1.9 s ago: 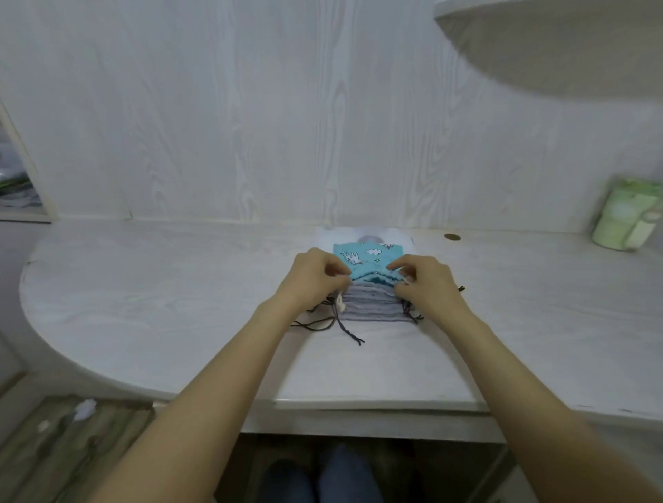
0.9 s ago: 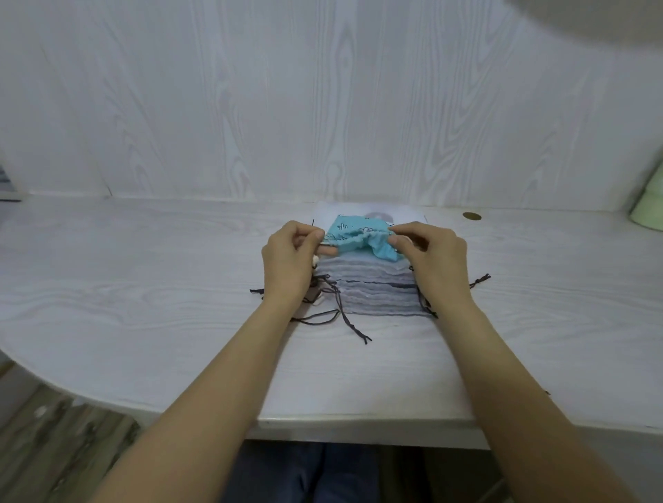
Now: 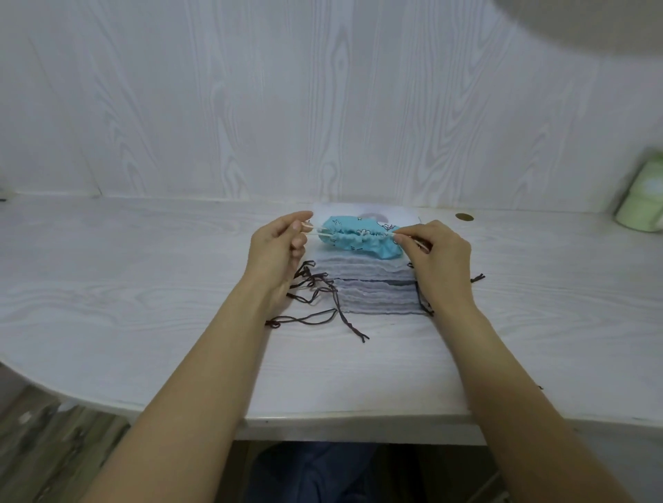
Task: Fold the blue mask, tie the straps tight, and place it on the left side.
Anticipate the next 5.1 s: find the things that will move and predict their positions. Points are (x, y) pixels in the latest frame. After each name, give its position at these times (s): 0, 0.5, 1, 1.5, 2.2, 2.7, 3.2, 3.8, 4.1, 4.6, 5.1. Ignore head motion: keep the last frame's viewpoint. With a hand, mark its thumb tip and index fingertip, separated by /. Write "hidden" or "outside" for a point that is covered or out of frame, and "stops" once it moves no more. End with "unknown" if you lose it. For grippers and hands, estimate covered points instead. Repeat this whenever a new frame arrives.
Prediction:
blue patterned drawstring pouch (mask): (359, 235) (360, 237) (361, 238) (361, 239) (349, 238) (336, 227) (330, 232) (339, 235) (333, 237) (341, 241) (347, 242)
left hand: (299, 228)/(313, 218) (331, 235)/(318, 248) (306, 231)/(298, 244) (300, 229)/(290, 245) (331, 232)/(324, 251) (330, 227)/(341, 226) (322, 223)/(333, 229) (330, 227)/(348, 225) (333, 232)/(354, 233) (315, 220)/(334, 233) (328, 231)/(325, 242)
right hand: (395, 234)/(393, 230) (388, 233)/(408, 246) (405, 231)/(421, 259) (410, 235)/(427, 263) (369, 239)/(374, 254) (349, 220)/(337, 225) (338, 228)/(334, 241) (358, 246)/(365, 256) (340, 256)/(346, 266) (358, 238)/(354, 243) (376, 234)/(375, 243)

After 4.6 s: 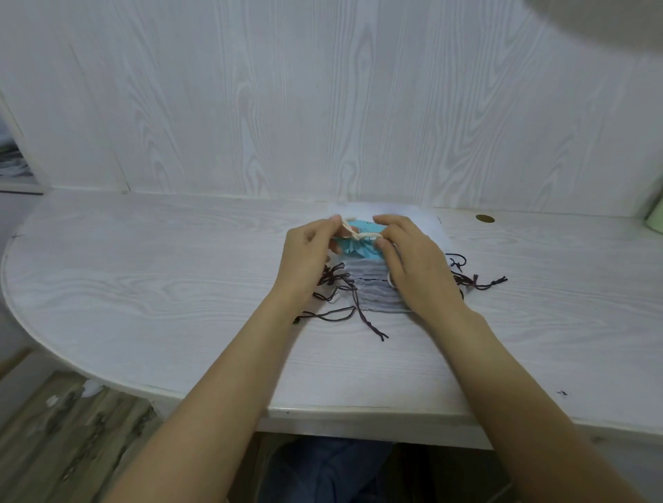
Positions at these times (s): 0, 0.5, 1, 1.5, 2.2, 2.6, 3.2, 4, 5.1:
blue patterned drawstring pouch (mask): (362, 239) (368, 240) (364, 240) (372, 241) (368, 242) (364, 247) (370, 245) stops
left hand: (337, 217)/(356, 231) (350, 229)/(347, 240) (318, 210)/(308, 229) (333, 219)/(319, 237) (354, 232)/(356, 247) (353, 224)/(374, 226) (360, 241)/(378, 233) (372, 244)/(366, 229) (365, 239)/(362, 234)
right hand: (378, 236)/(375, 241) (397, 233)/(395, 242) (399, 232)/(393, 243) (421, 230)/(414, 239) (392, 219)/(379, 217) (383, 238)/(370, 227) (385, 236)/(394, 224) (388, 225)/(381, 227) (372, 245)/(376, 240)

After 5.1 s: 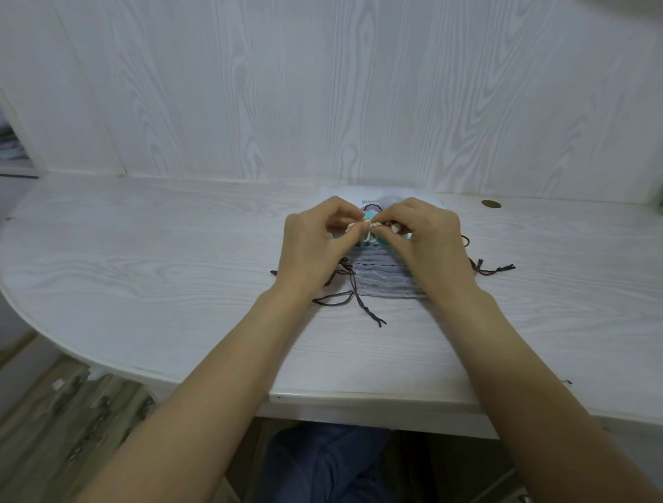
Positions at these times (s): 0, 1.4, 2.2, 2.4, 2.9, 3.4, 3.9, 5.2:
blue patterned drawstring pouch (mask): (370, 228) (367, 237) (369, 236) (371, 236) (369, 230) (370, 227) (366, 226) (249, 196)
left hand: (363, 221)/(360, 216) (360, 218)/(365, 216) (352, 212)/(357, 214) (354, 215)/(359, 217) (343, 225)/(345, 226) (331, 221)/(333, 224) (335, 202)/(338, 208) (238, 201)/(237, 188)
right hand: (370, 227)/(375, 223) (376, 223)/(381, 228) (376, 223)/(383, 227) (379, 223)/(383, 227) (391, 221)/(393, 224) (402, 220)/(403, 226) (393, 203)/(399, 208) (269, 199)/(265, 180)

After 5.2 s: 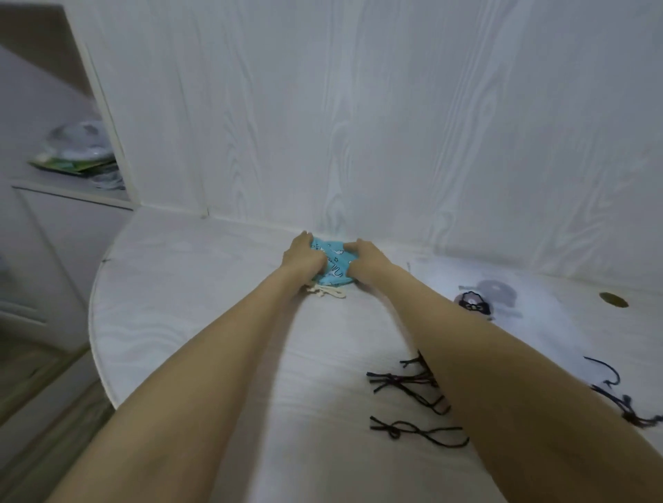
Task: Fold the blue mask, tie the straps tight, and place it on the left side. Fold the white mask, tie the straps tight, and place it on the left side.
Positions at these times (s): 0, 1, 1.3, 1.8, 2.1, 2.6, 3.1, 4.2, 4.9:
left hand: (323, 269)/(321, 252) (507, 375)/(495, 357) (467, 308)/(461, 325) (459, 319)/(453, 317) (454, 318)/(449, 324) (434, 308)/(439, 319) (389, 287)/(403, 293) (438, 304)/(417, 334) (449, 304)/(466, 331)
right hand: (352, 267)/(348, 243) (510, 336)/(498, 333) (518, 345)/(509, 338) (537, 334)/(533, 322) (534, 339)/(544, 337) (526, 342)/(566, 359) (540, 342)/(559, 361) (604, 341)/(562, 321) (531, 344)/(517, 324)

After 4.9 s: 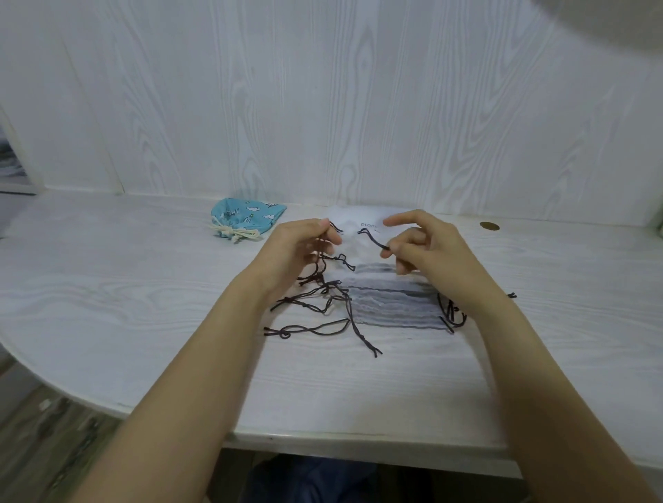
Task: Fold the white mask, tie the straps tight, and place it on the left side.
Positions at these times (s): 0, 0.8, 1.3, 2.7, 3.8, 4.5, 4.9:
white drawstring pouch (mask) with dark cords: (360, 228) (379, 228) (367, 228) (370, 234) (368, 230) (360, 229) (360, 228)
left hand: (328, 222)/(340, 240) (353, 221)/(374, 224) (345, 227)/(361, 196) (344, 244)/(350, 238) (328, 202)/(319, 226) (293, 214)/(290, 221) (297, 199)/(304, 213)
right hand: (393, 244)/(382, 230) (342, 261)/(331, 262) (396, 250)/(376, 192) (394, 242)/(378, 236) (405, 240)/(393, 244) (411, 234)/(402, 243) (401, 234)/(396, 242)

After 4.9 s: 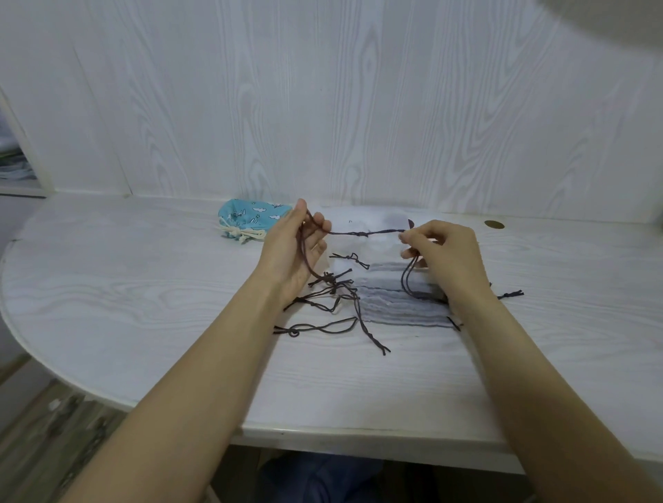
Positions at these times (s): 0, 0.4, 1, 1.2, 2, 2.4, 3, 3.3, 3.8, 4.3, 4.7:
left hand: (304, 199)/(311, 214) (348, 213)/(358, 211) (354, 222)/(373, 201) (357, 226)/(380, 205) (377, 246)/(365, 231) (381, 243)/(365, 219) (361, 228)/(374, 233) (360, 224)/(376, 227) (364, 228)/(376, 230) (359, 223)/(376, 227) (355, 221)/(377, 224)
right hand: (407, 233)/(402, 242) (396, 217)/(391, 214) (381, 233)/(372, 214) (389, 230)/(385, 222) (378, 231)/(374, 252) (393, 224)/(381, 227) (372, 245)/(366, 234) (379, 241)/(373, 234) (379, 233)/(373, 211) (370, 241)/(366, 239) (380, 235)/(375, 232)

